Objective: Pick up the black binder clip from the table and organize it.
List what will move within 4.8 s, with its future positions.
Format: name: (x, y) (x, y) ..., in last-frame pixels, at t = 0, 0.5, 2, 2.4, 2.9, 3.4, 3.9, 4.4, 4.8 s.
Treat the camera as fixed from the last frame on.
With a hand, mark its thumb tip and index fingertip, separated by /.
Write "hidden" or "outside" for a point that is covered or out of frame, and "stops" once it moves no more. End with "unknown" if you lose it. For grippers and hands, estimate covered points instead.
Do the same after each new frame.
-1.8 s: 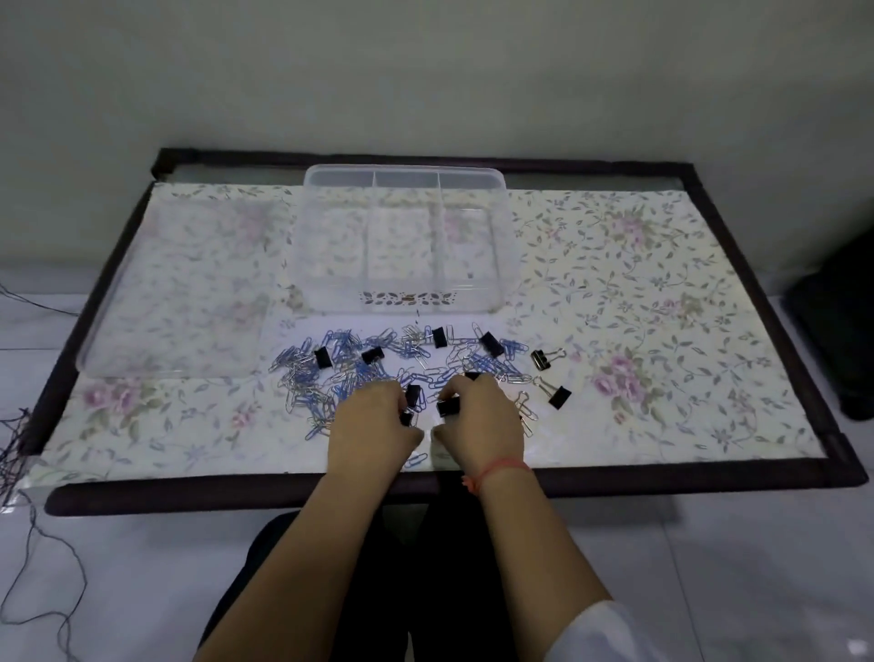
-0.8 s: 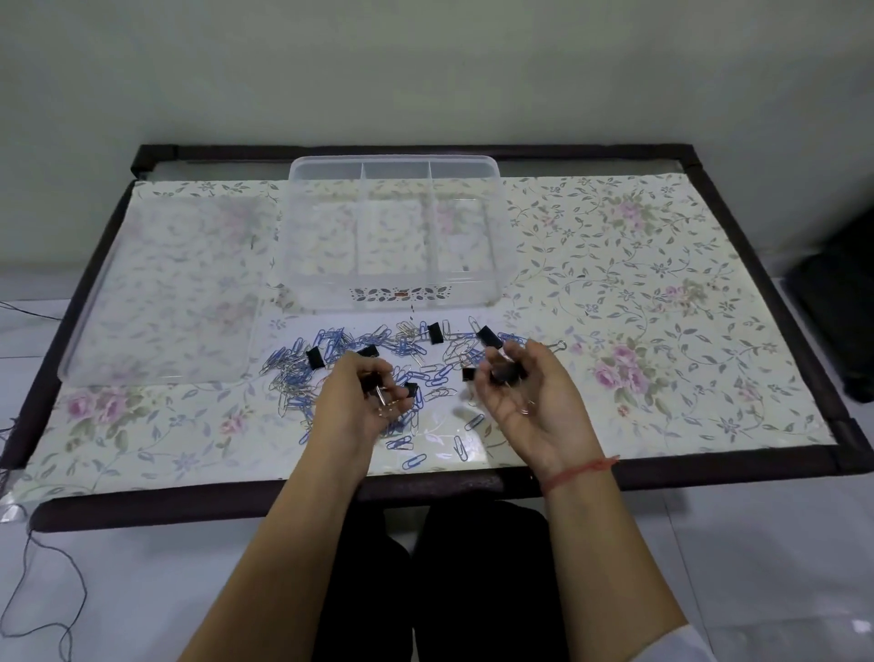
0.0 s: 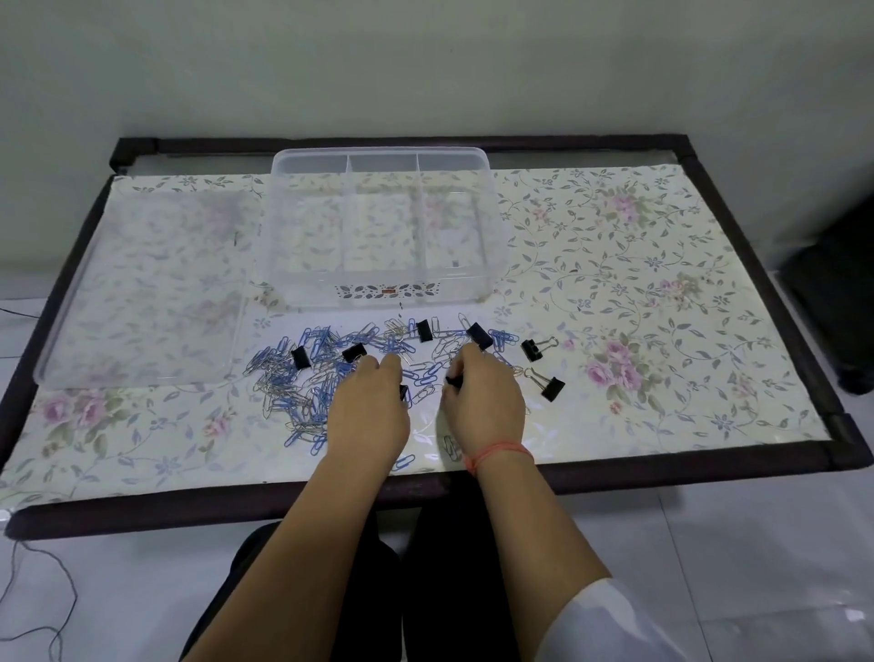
black binder clip: (425, 330) (425, 330) (425, 330) (425, 330) (425, 330) (425, 330) (425, 330) (425, 329) (424, 348)
black binder clip: (552, 388) (552, 388) (575, 360) (655, 385) (642, 396) (632, 407) stops
black binder clip: (403, 393) (394, 384) (359, 423) stops
black binder clip: hidden hidden (451, 384) (572, 380) (575, 390) stops
black binder clip: (497, 379) (498, 384) (573, 385) (628, 395) (628, 390) stops
black binder clip: (455, 381) (475, 412) (482, 377) (595, 377) stops
left hand: (391, 393)/(392, 372) (372, 368)/(381, 365) (484, 365)/(498, 356) (558, 313)/(609, 345) (566, 344)/(583, 341) (486, 344)/(485, 322) (445, 327)/(456, 319) (354, 357)/(354, 338) (350, 364)/(363, 351)
right hand: (458, 384)/(453, 372) (488, 351)/(484, 356) (567, 362)/(562, 343) (704, 356)/(642, 352) (664, 364)/(637, 336) (542, 366)/(526, 327) (530, 324)/(527, 313) (422, 332)/(421, 308) (432, 352)/(417, 336)

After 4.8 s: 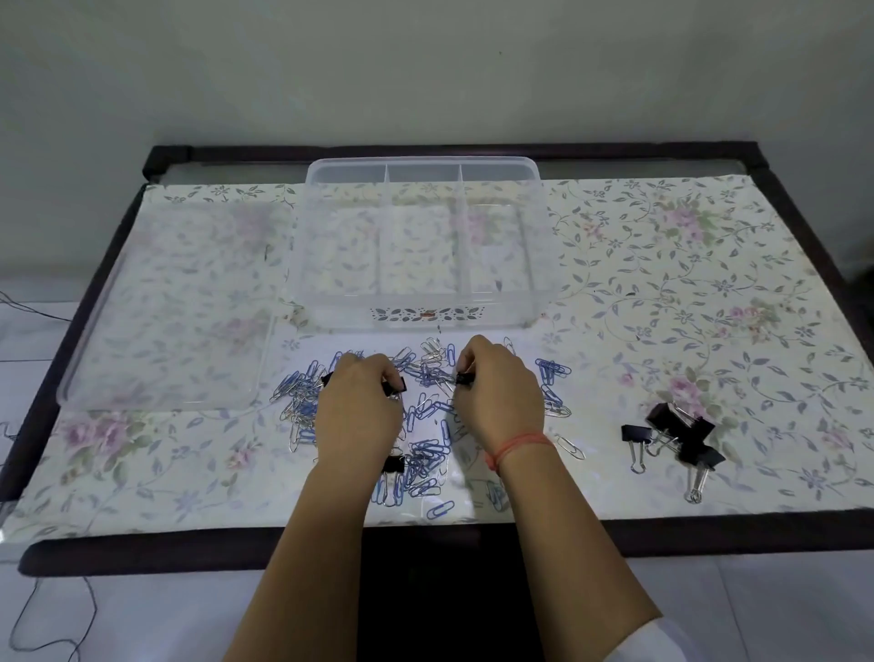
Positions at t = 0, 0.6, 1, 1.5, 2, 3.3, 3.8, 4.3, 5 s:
black binder clip: (328, 379) (327, 377) (368, 374) hidden hidden (306, 400) (198, 449) hidden hidden
black binder clip: (393, 386) (393, 363) (393, 344) (324, 391) (325, 381) (310, 384) (203, 460) hidden hidden
black binder clip: (464, 378) (506, 367) (503, 370) hidden hidden hidden hidden hidden hidden
black binder clip: (393, 464) (393, 464) (393, 464) (389, 465) (408, 432) (461, 375) (276, 398) (239, 467) (242, 469)
left hand: (385, 395)/(399, 380) (404, 379)/(392, 376) (386, 335)/(393, 332) (318, 392)/(325, 411) (328, 382)/(316, 369) (315, 364)/(318, 363) (130, 422)/(189, 404) (154, 442)/(176, 422) (258, 445)/(281, 410)
right hand: (475, 384)/(458, 365) (481, 368)/(471, 358) (505, 319)/(494, 351) (376, 447)/(407, 443) (390, 428)/(413, 416) (453, 348)/(444, 355) (271, 368)/(251, 380) (247, 437)/(211, 419) (340, 434)/(340, 436)

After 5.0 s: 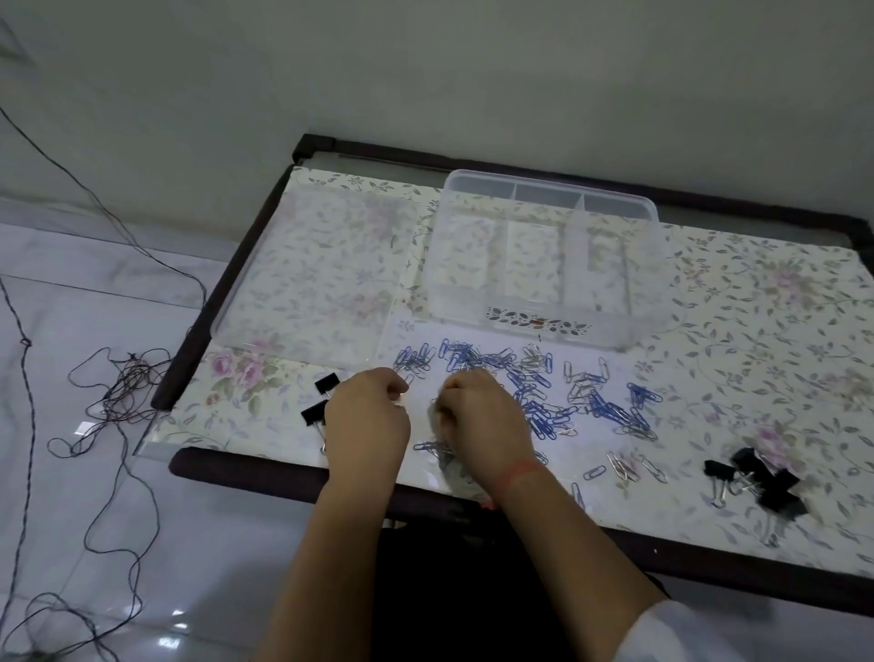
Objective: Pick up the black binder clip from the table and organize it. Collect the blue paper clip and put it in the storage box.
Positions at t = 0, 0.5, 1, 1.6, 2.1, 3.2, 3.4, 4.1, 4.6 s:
bunch of blue and silver paper clips: (526, 382) (520, 394) (530, 414) (521, 408) (521, 408) (521, 400) (521, 401) (513, 394) (517, 422)
left hand: (382, 405)/(401, 379) (439, 455)/(456, 433) (486, 462)/(506, 435) (472, 440)/(482, 409) (472, 397)/(465, 362) (469, 370)/(456, 343) (459, 364)/(448, 336) (476, 360)/(490, 331) (462, 380)/(491, 363)
right hand: (444, 411)/(442, 414) (494, 451)/(487, 429) (527, 497)/(552, 454) (557, 477)/(565, 445) (594, 456)/(597, 429) (629, 409)/(614, 387) (623, 395)/(605, 366) (546, 361)/(524, 350) (576, 391)/(555, 376)

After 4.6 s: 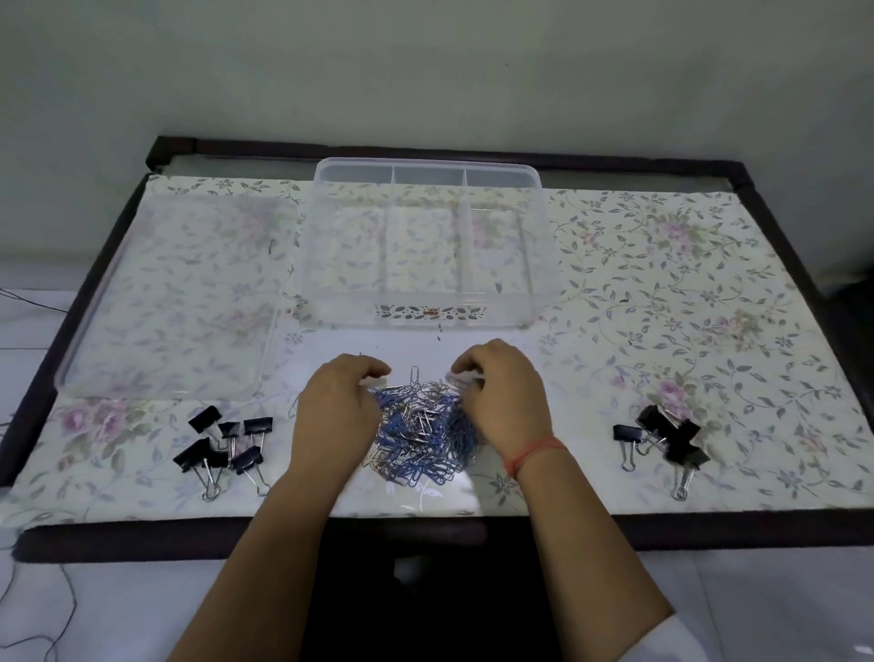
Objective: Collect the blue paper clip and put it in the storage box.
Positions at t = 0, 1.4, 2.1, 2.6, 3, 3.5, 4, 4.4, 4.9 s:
bunch of blue and silver paper clips: (421, 423) (436, 336) (433, 252) (425, 260) stops
bunch of blue and silver paper clips: hidden (413, 446) (413, 446) (413, 446) (413, 446) (422, 424) (420, 426) (422, 426) (428, 429)
left hand: (353, 390)/(384, 366) (424, 351)/(443, 318) (397, 247)/(420, 221) (373, 371)/(380, 326) (374, 473)/(378, 387) (406, 455)/(401, 388) (389, 426)/(361, 377) (365, 412)/(359, 366) (395, 447)/(392, 377)
right hand: (476, 380)/(456, 368) (450, 351)/(433, 321) (462, 243)/(446, 230) (419, 363)/(415, 351) (459, 424)/(465, 378) (430, 454)/(432, 394) (442, 423)/(433, 384) (464, 425)/(446, 391) (462, 468)/(466, 387)

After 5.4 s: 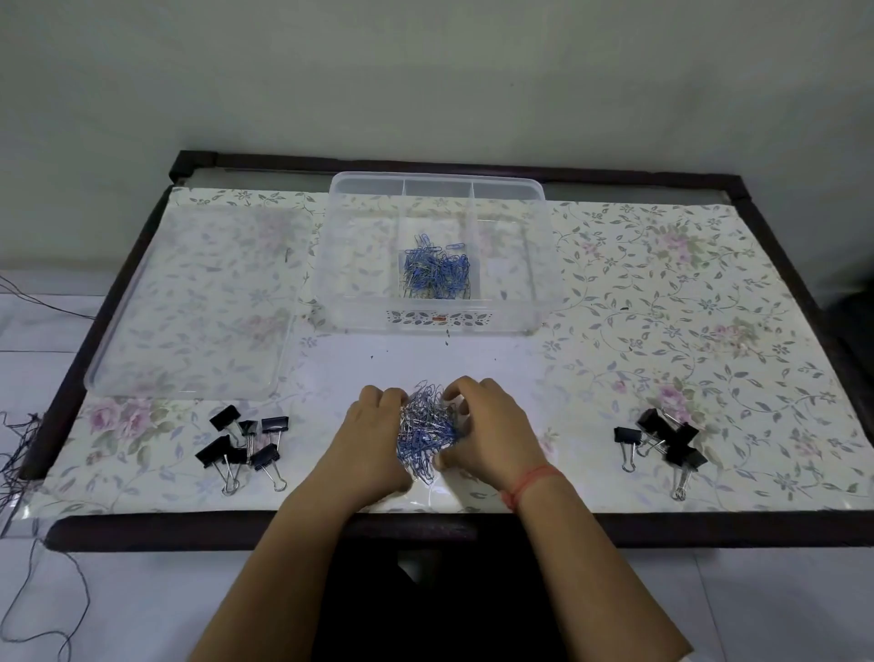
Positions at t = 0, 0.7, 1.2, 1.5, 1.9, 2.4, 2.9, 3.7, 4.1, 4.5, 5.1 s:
bunch of blue and silver paper clips: (425, 429) (421, 424) (427, 404) (434, 306) (439, 255) (433, 272) stops
left hand: (406, 479)/(407, 396) (417, 428)/(420, 399) (408, 416)/(425, 401) (414, 319)/(427, 302) (426, 272)/(430, 249) (414, 310)/(431, 295) (406, 357)/(410, 341) (384, 446)/(396, 414) (423, 459)/(411, 403) (403, 450)/(402, 375) (405, 411)/(414, 406)
right hand: (438, 454)/(443, 394) (436, 428)/(422, 405) (443, 412)/(427, 403) (442, 318)/(437, 313) (459, 262)/(449, 259) (467, 340)/(447, 327) (458, 373)/(440, 333) (465, 425)/(442, 417) (444, 457)/(447, 420) (424, 460)/(447, 399) (431, 413)/(434, 403)

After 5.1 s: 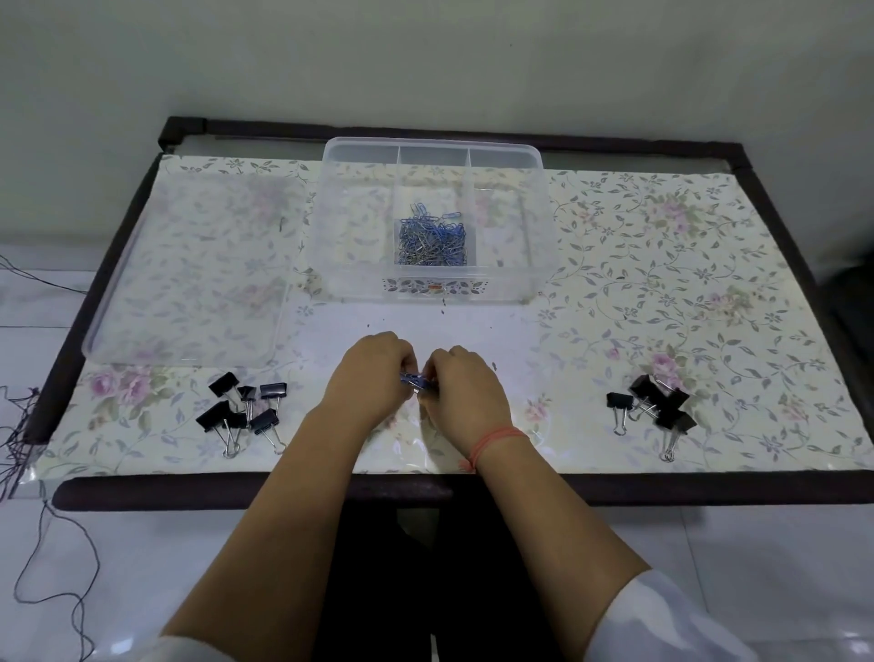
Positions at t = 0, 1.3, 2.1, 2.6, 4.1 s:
small bunch of blue paper clips: (418, 382) (388, 386) (387, 359) (376, 338) (430, 236)
small bunch of blue paper clips: hidden (482, 403) (489, 394) (477, 365) (437, 238)
left hand: (401, 378)/(411, 372) (384, 364)/(399, 371) (418, 361)/(417, 367) (409, 331)/(406, 341) (412, 175)/(430, 198)
right hand: (427, 379)/(430, 370) (460, 350)/(474, 390) (467, 368)/(468, 370) (467, 339)/(462, 332) (470, 165)/(441, 188)

